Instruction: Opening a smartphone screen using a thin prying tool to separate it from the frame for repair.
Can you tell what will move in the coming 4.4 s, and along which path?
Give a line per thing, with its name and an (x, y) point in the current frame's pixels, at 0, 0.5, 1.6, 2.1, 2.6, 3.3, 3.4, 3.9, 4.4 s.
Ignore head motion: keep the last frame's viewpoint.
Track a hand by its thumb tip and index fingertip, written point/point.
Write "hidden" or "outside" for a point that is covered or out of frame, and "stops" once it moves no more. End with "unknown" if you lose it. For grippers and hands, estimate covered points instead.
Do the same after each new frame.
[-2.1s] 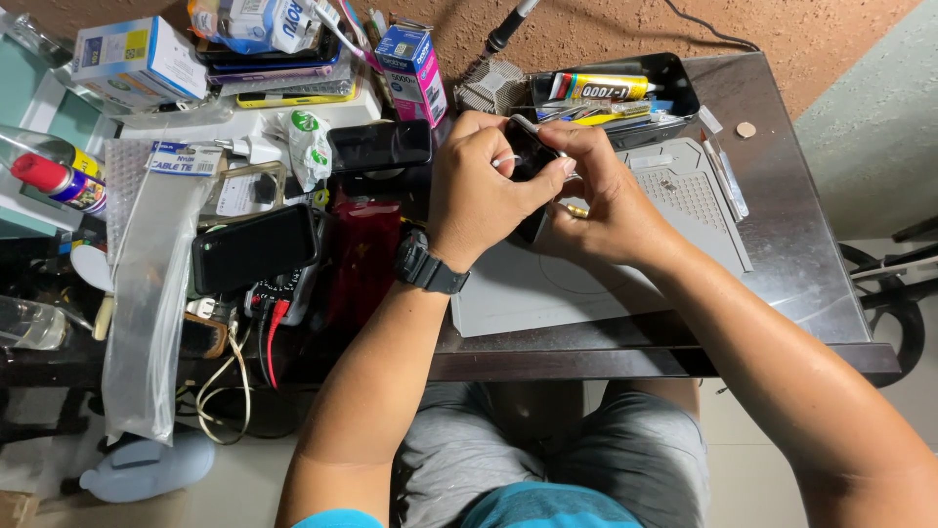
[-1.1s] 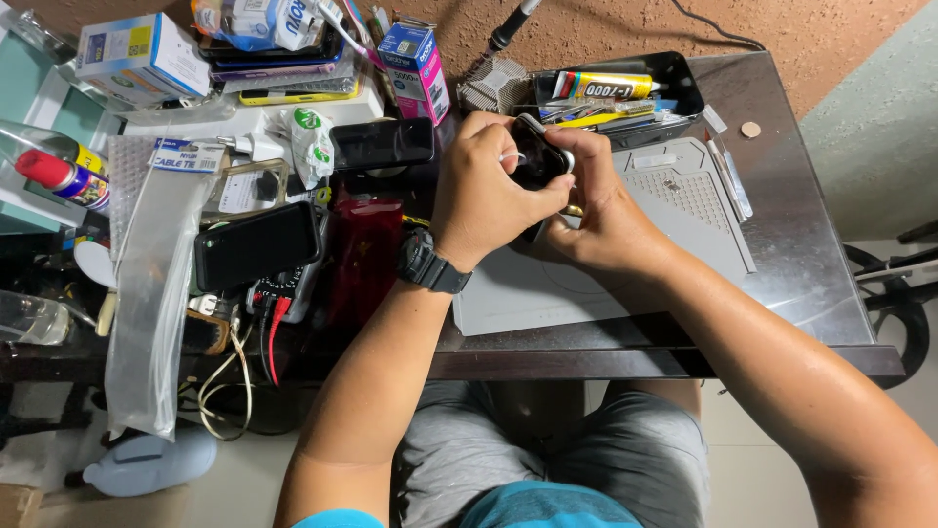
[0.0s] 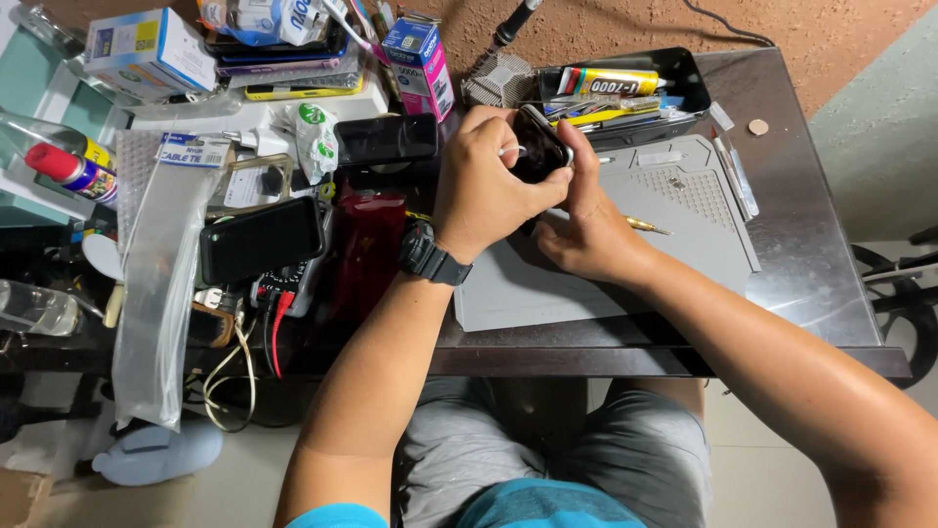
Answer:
black smartphone with silver frame: (538, 153) (531, 148) (612, 224) (619, 231) (619, 233) (609, 193) (608, 191) (593, 176) (548, 149)
left hand: (553, 172)/(502, 170) (547, 167)/(494, 163) (632, 253)/(607, 240) (625, 262)/(603, 253) (621, 263)/(602, 254) (618, 229)/(582, 219) (610, 224)/(580, 214) (604, 210)/(572, 197) (559, 149)/(527, 167)
right hand: (547, 223)/(568, 123) (537, 236)/(546, 153) (660, 229)/(623, 165) (667, 225)/(626, 170) (669, 229)/(634, 169) (641, 210)/(619, 152) (635, 217)/(613, 146) (629, 211)/(609, 136) (596, 159)/(567, 92)

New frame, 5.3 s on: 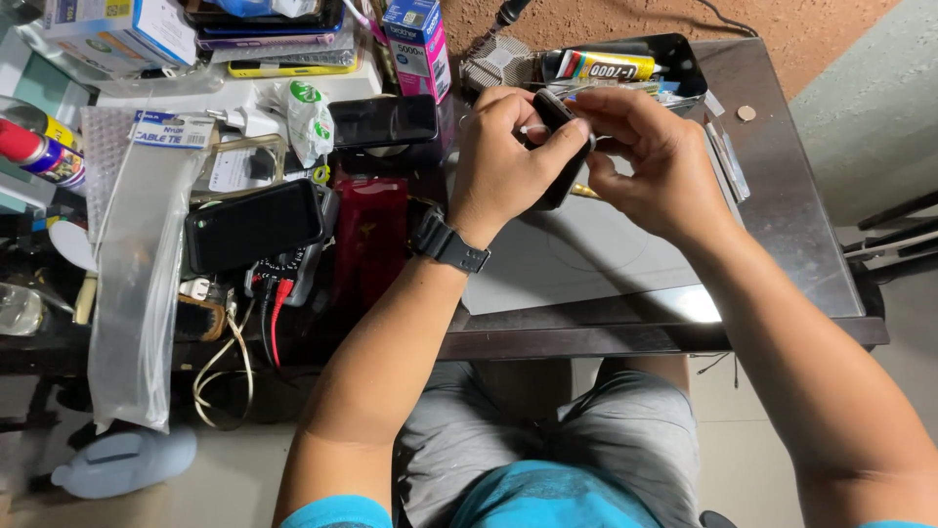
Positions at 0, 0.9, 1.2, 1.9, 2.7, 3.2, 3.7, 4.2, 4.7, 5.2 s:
black smartphone with silver frame: (555, 150) (554, 138) (554, 136) (553, 133) (571, 137) (593, 133) (610, 147) (563, 101) (482, 93) (508, 96)
left hand: (577, 129)/(532, 146) (585, 140)/(555, 74) (587, 140)/(554, 72) (587, 141)/(551, 69) (579, 169)/(573, 70) (579, 166)/(608, 81) (564, 153)/(636, 105) (554, 133)/(494, 51) (510, 75)/(463, 48) (530, 119)/(470, 1)
right hand: (603, 162)/(580, 104) (591, 169)/(577, 139) (591, 177)/(582, 151) (578, 208)/(563, 182) (611, 158)/(607, 127) (622, 178)/(630, 166) (640, 163)/(620, 102) (620, 161)/(622, 117) (545, 156)/(532, 137) (536, 175)/(547, 173)

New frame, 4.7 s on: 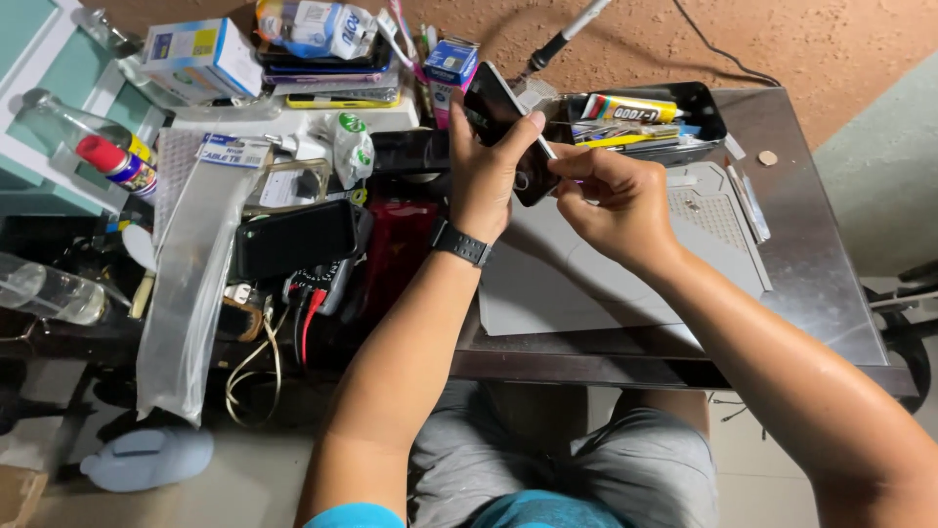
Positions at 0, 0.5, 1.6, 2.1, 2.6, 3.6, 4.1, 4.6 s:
black smartphone with silver frame: (509, 129) (533, 133) (580, 155) (587, 173) (590, 175) (508, 117) (548, 127) (572, 150)
left hand: (535, 114)/(494, 89) (553, 153)/(503, 50) (570, 223)/(572, 85) (571, 235)/(590, 97) (569, 235)/(589, 103) (515, 151)/(494, 71) (560, 189)/(510, 60) (562, 215)/(549, 79)
right hand: (565, 188)/(553, 170) (556, 205)/(566, 203) (608, 181)/(631, 72) (622, 159)/(616, 123) (626, 150)/(618, 119) (653, 439)/(675, 424) (611, 114)/(612, 70) (598, 150)/(603, 97)

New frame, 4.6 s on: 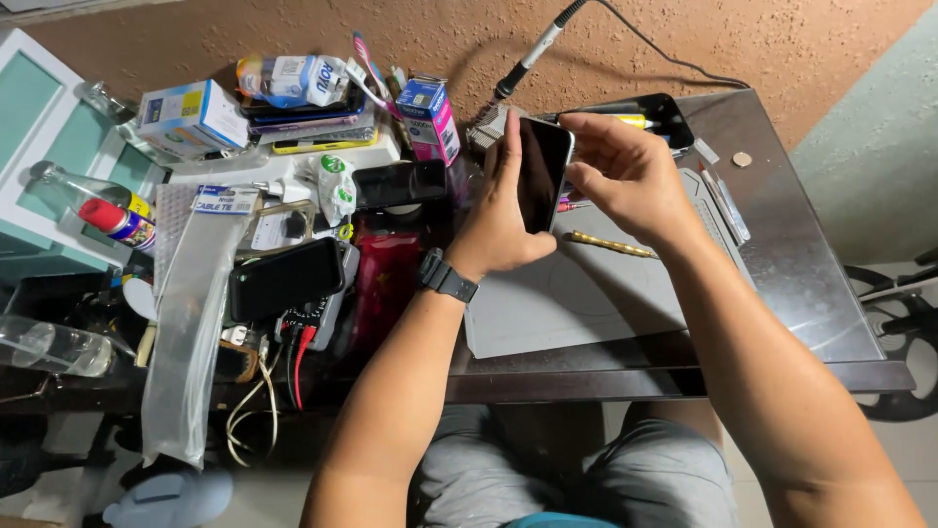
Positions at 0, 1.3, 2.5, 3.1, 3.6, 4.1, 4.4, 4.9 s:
black smartphone with silver frame: (541, 173) (466, 157) (475, 172) stops
left hand: (538, 236)/(509, 108) (504, 176)/(428, 126) (442, 128)/(472, 123) (430, 127)/(480, 128) (435, 138)/(445, 105) (435, 143)/(443, 101) (423, 129)/(472, 123) (424, 131)/(475, 126)
right hand: (566, 171)/(564, 120) (492, 225)/(499, 163) (491, 234)/(505, 173) (485, 237)/(500, 183) (492, 238)/(505, 186) (497, 235)/(501, 184) stops

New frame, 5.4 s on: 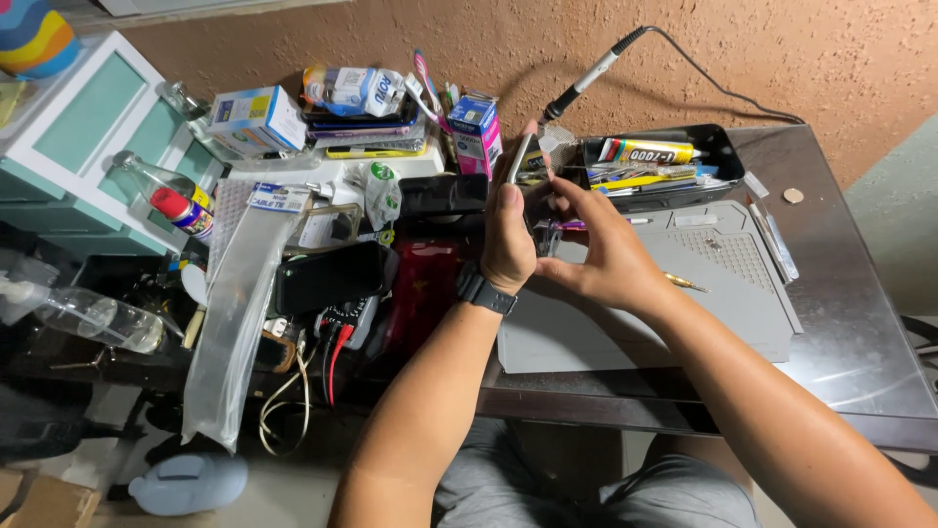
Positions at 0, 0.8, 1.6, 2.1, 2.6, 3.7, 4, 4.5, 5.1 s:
left hand: (508, 186)/(528, 132) (494, 186)/(533, 142) (486, 182)/(528, 135) (486, 180)/(526, 132) (484, 156)/(513, 139) (498, 185)/(523, 146) (497, 190)/(525, 149) (489, 186)/(520, 147) (507, 193)/(530, 147)
right hand: (536, 264)/(558, 174) (536, 269)/(551, 178) (535, 267)/(553, 180) (537, 266)/(552, 179) (558, 241)/(563, 177) (557, 263)/(557, 183) (544, 258)/(555, 183) stops

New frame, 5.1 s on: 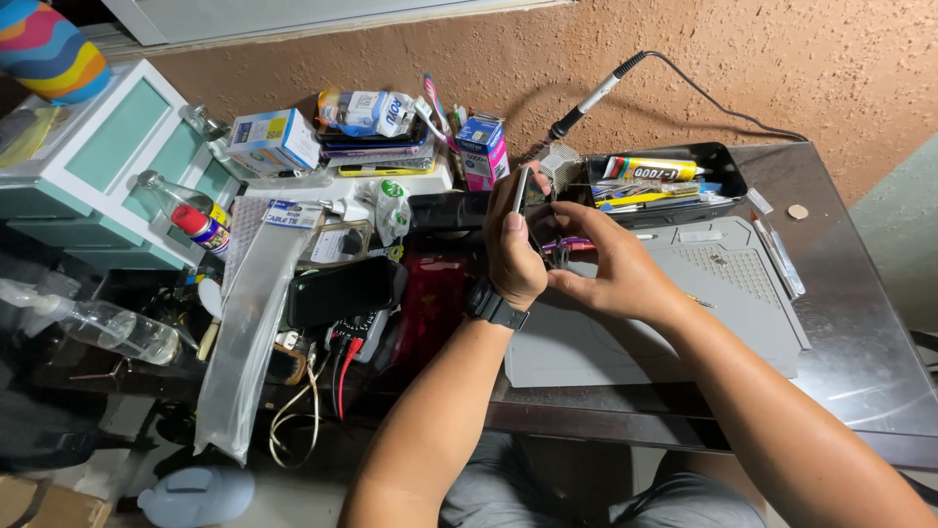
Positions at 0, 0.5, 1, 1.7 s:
left hand: (510, 211)/(533, 167) (512, 213)/(535, 167) (514, 212)/(537, 166) (496, 179)/(522, 164)
right hand: (549, 276)/(554, 200) (549, 277)/(555, 200) (548, 277)/(551, 203) (556, 263)/(549, 218)

